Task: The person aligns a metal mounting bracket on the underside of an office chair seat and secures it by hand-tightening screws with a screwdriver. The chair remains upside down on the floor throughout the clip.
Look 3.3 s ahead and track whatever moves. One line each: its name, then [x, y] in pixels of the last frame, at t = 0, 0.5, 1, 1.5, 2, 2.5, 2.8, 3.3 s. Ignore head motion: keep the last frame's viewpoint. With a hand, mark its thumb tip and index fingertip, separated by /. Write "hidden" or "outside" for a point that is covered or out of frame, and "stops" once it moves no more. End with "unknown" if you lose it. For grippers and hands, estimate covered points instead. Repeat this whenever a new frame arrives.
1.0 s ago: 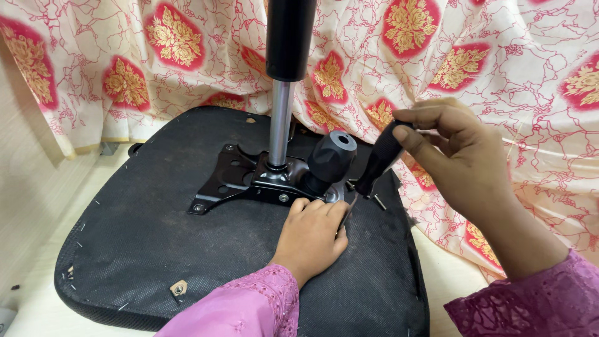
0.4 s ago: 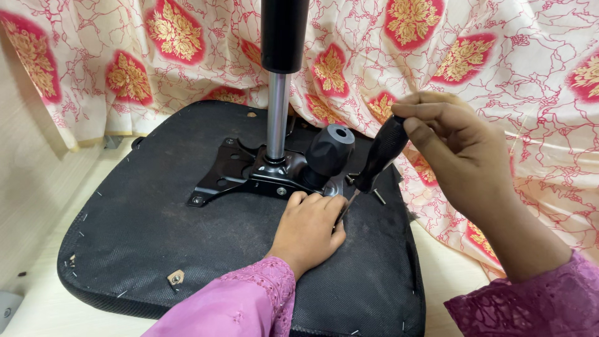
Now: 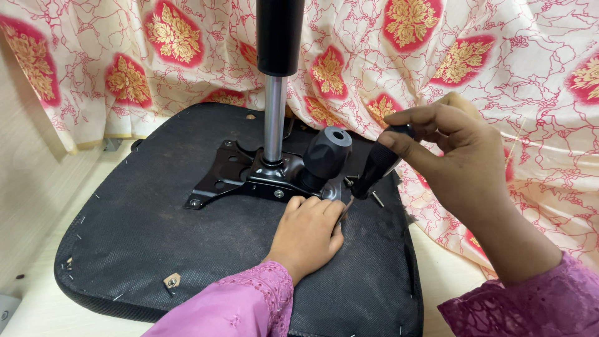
black-handled screwdriver: [375, 167] [361, 164] [353, 164] [349, 165] [344, 168] [358, 166] [363, 165] [365, 162]
left hand: [339, 226]/[340, 215] [339, 225]/[340, 215] [337, 226]/[338, 213] [337, 226]/[339, 208] [338, 226]/[338, 209] [338, 226]/[338, 210] [338, 228]/[338, 212] [342, 220]/[343, 203]
right hand: [392, 136]/[391, 118] [381, 140]/[380, 122] [381, 138]/[374, 115] [374, 135]/[365, 110] [362, 130]/[354, 113] [384, 125]/[379, 111] [393, 126]/[385, 110] [401, 126]/[388, 108]

